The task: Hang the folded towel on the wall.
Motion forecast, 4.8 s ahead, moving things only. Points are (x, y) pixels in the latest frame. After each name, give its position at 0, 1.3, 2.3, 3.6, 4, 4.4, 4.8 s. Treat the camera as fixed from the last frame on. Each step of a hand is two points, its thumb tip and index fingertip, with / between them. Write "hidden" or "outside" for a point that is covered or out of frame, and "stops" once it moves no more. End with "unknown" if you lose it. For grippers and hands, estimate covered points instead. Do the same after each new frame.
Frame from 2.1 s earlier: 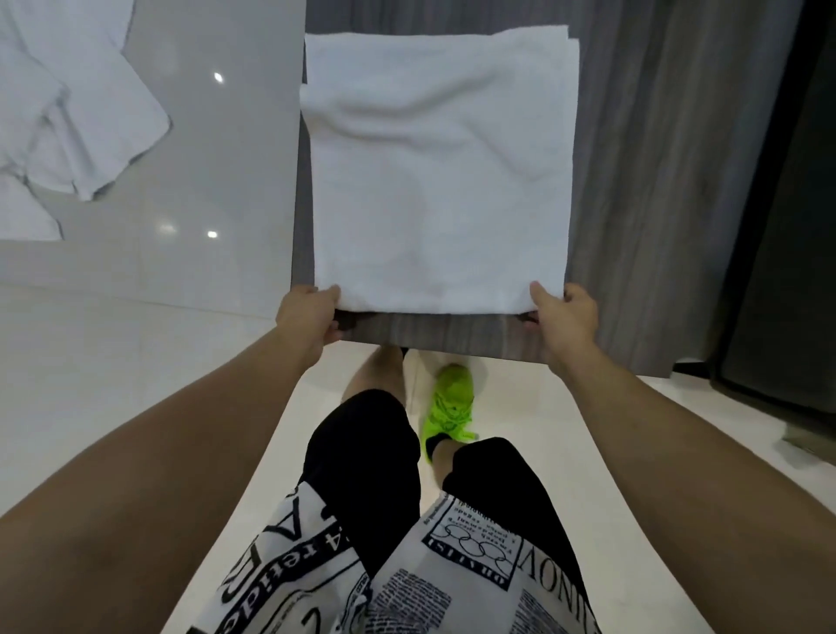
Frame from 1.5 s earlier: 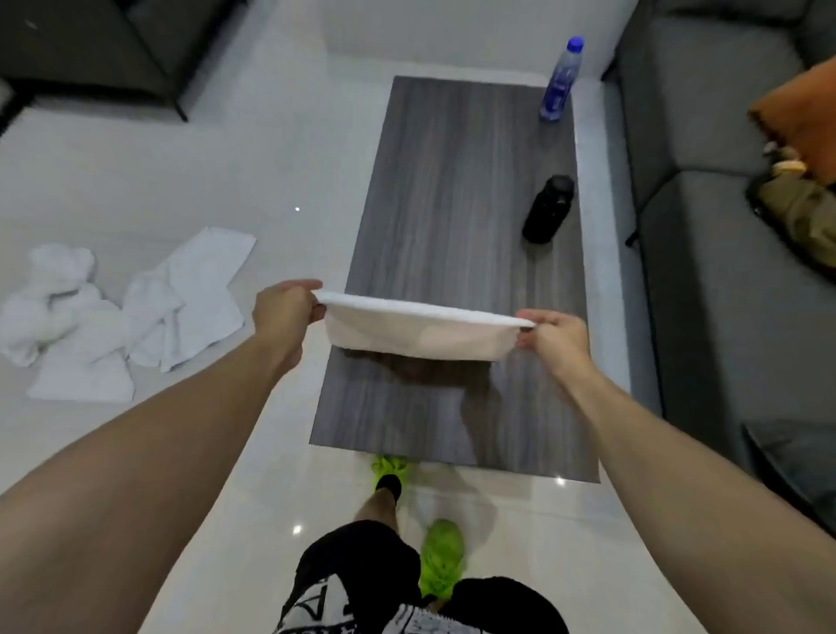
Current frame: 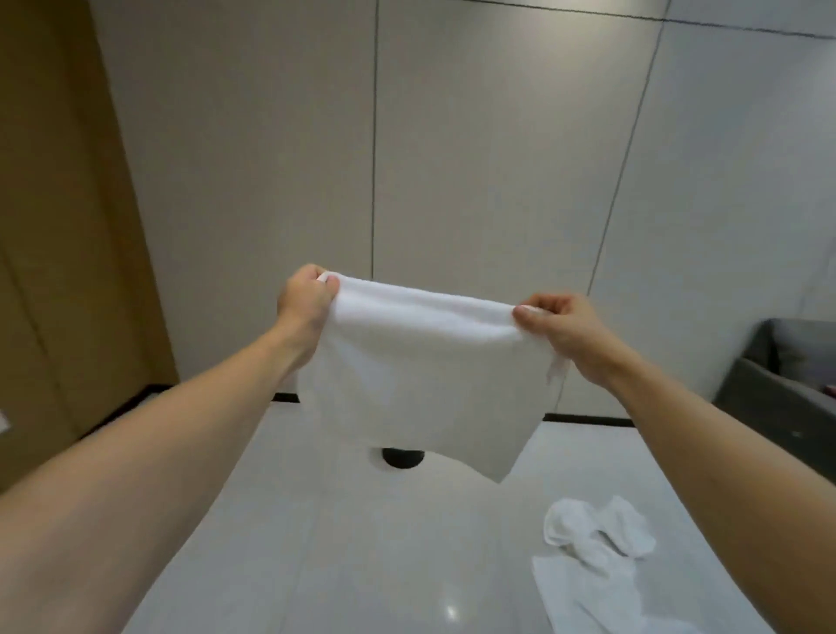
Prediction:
white towel: (425, 373) outside outside outside outside outside outside
left hand: (332, 281)/(333, 288) outside outside outside outside outside outside
right hand: (515, 316)/(519, 327) outside outside outside outside outside outside

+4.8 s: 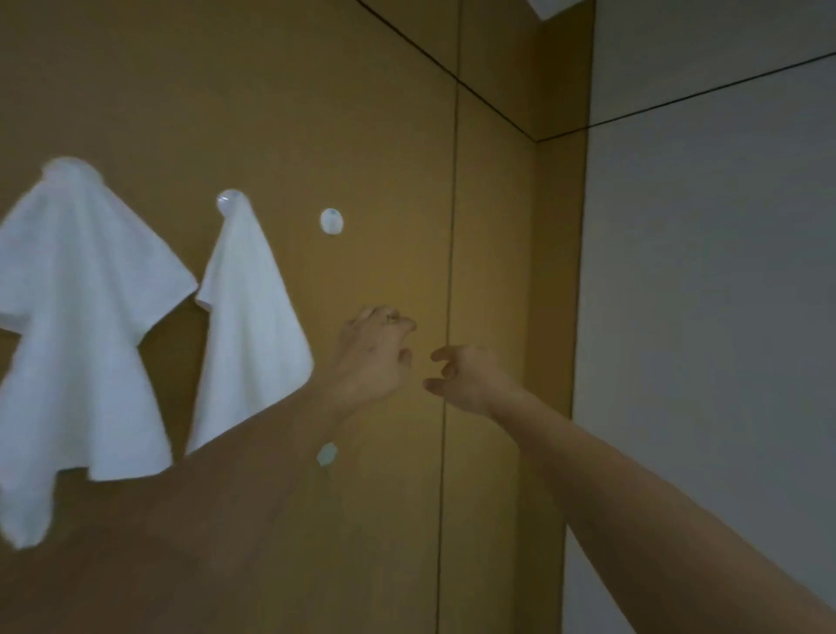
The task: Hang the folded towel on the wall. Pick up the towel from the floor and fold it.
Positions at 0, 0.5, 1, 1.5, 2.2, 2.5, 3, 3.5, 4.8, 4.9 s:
left hand: (406, 348)/(412, 322) outside unknown
right hand: (419, 382)/(429, 359) outside unknown

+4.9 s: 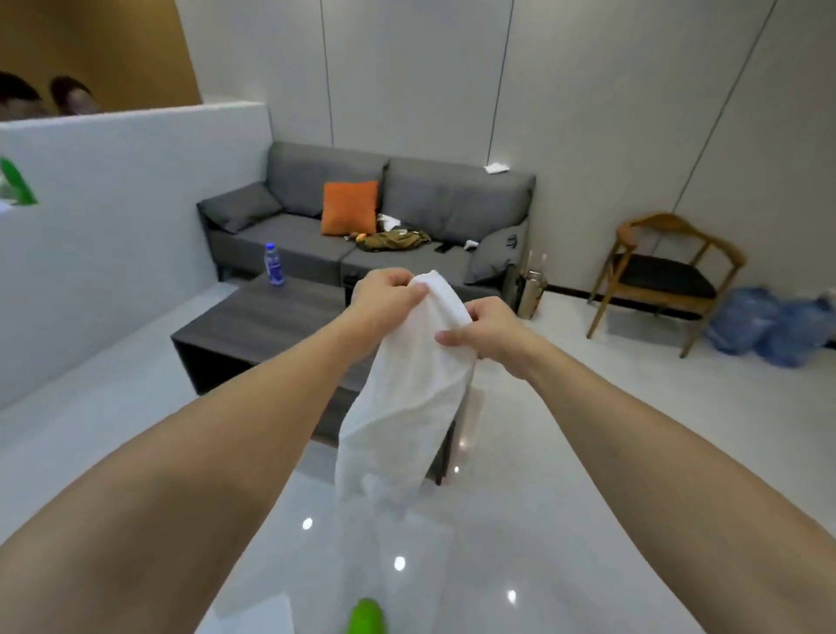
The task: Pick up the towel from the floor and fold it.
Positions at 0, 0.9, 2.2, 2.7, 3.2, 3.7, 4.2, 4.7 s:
white towel: (398, 412) (550, 258) (389, 183) (328, 162) (371, 219) (438, 292) (430, 304) (400, 311)
left hand: (423, 285)/(426, 298) (555, 133)/(553, 139) (328, 110)/(326, 115) (279, 96)/(275, 100) (351, 222)/(353, 219) (446, 319)/(449, 320) (411, 316)/(414, 321) (382, 322)/(373, 331)
right hand: (434, 336)/(442, 334) (589, 167)/(596, 186) (409, 110)/(408, 115) (337, 110)/(340, 118) (391, 205)/(391, 204) (472, 279)/(474, 277) (438, 277)/(438, 278) (398, 280)/(396, 281)

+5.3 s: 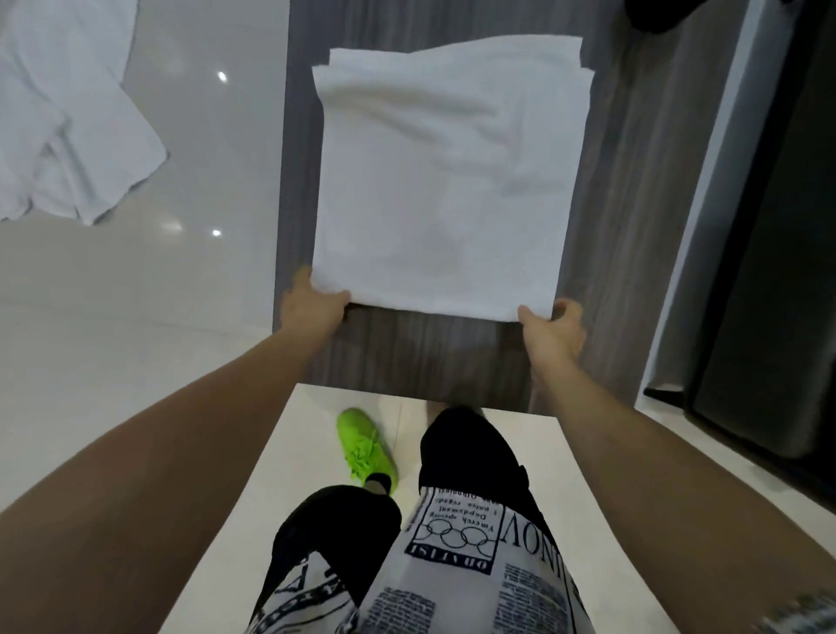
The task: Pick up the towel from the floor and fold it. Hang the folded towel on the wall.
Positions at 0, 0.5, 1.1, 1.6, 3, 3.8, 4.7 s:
white towel: (447, 183) (427, 253) outside hidden hidden outside outside
left hand: (346, 292)/(315, 271) (270, 303)/(255, 290) unknown
right hand: (522, 305)/(549, 300) (549, 344)/(566, 333) unknown

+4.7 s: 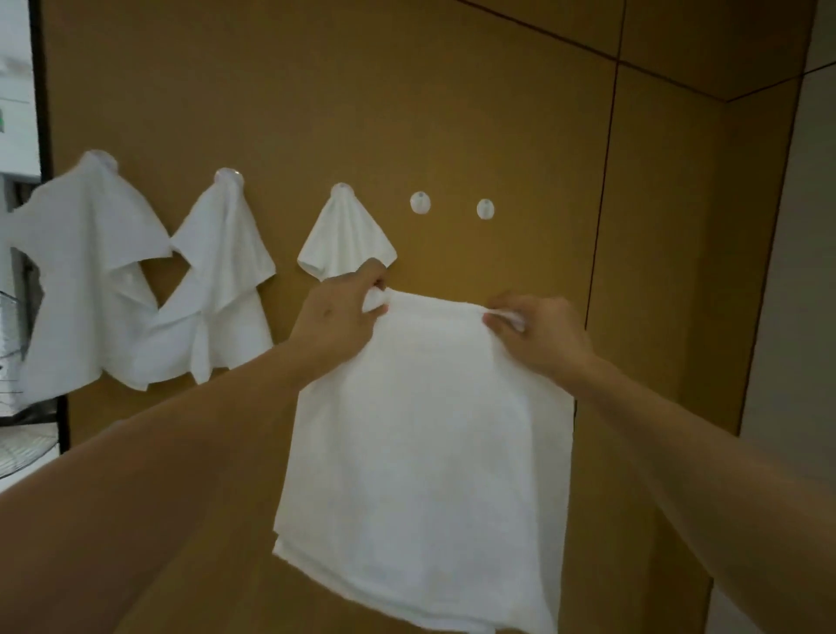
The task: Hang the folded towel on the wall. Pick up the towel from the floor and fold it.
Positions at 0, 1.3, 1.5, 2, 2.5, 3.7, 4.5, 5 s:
white towel: (431, 457) (417, 292) (428, 299) (438, 302) (417, 297) (419, 295) (431, 297) (431, 297)
left hand: (383, 301)/(387, 291) (414, 210)/(411, 219) (419, 227)/(422, 238) (425, 223)/(426, 221) (418, 206)/(419, 189) (425, 206)/(420, 213) (416, 359)/(400, 363) outside
right hand: (491, 311)/(486, 302) (440, 226)/(436, 213) (430, 231)/(430, 247) (428, 234)/(430, 248) (431, 224)/(435, 235) (435, 218)/(425, 224) (428, 358)/(427, 343) outside

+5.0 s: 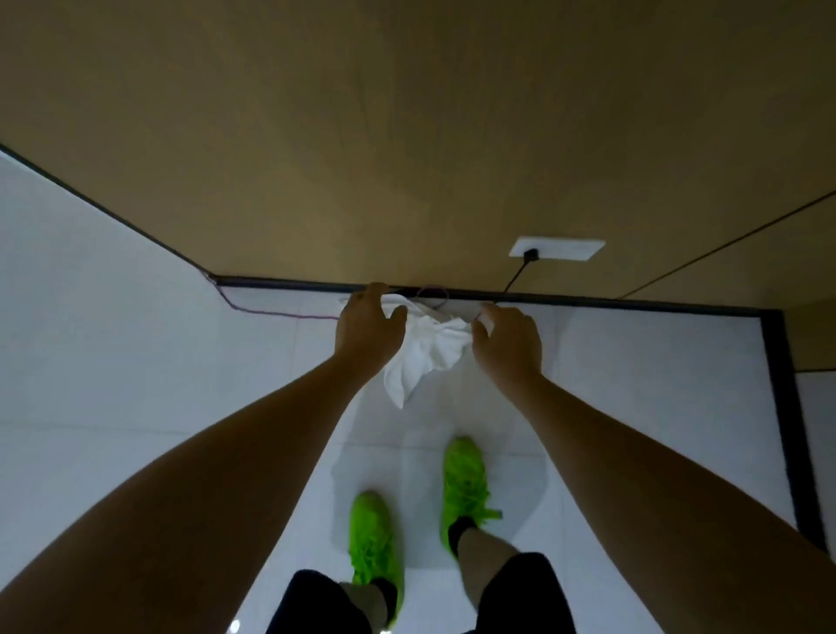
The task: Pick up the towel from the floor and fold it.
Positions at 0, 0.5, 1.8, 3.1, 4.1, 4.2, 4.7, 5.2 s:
white towel: (423, 345) (423, 345) hidden hidden hidden outside (520, 32) (507, 87)
left hand: (403, 306)/(386, 290) (404, 381)/(379, 372) unknown
right hand: (480, 320)/(481, 309) (419, 381)/(420, 385) unknown

